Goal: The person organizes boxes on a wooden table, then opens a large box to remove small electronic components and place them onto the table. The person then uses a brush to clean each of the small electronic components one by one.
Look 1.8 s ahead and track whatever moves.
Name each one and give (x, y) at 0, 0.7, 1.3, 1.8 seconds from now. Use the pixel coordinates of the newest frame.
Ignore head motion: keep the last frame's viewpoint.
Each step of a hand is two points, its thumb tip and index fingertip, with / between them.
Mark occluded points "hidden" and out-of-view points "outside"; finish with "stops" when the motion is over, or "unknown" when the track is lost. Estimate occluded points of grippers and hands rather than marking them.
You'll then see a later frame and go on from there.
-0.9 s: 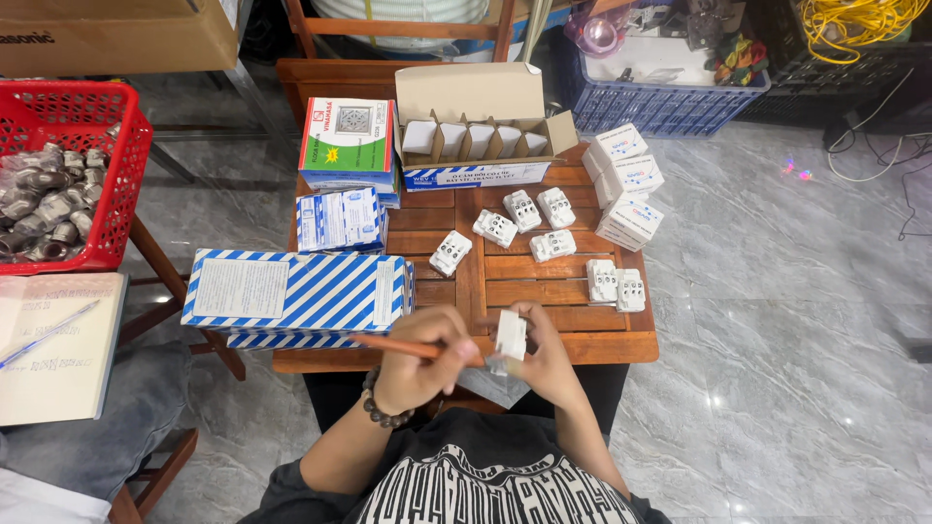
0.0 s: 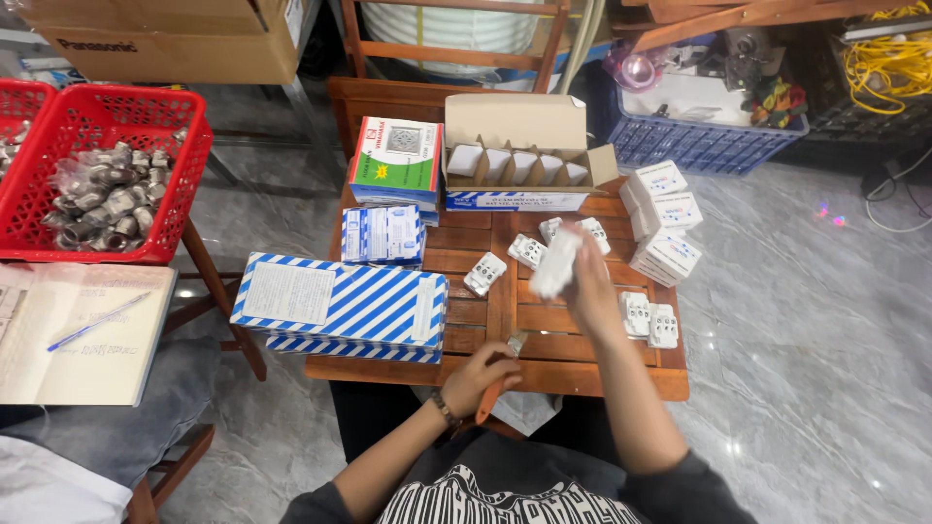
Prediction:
white electrical socket module: (555, 263) (467, 150) (458, 161) (464, 181)
right hand: (583, 247)/(561, 229) (460, 148)/(480, 136) (453, 162)/(459, 149) (460, 183)/(458, 171)

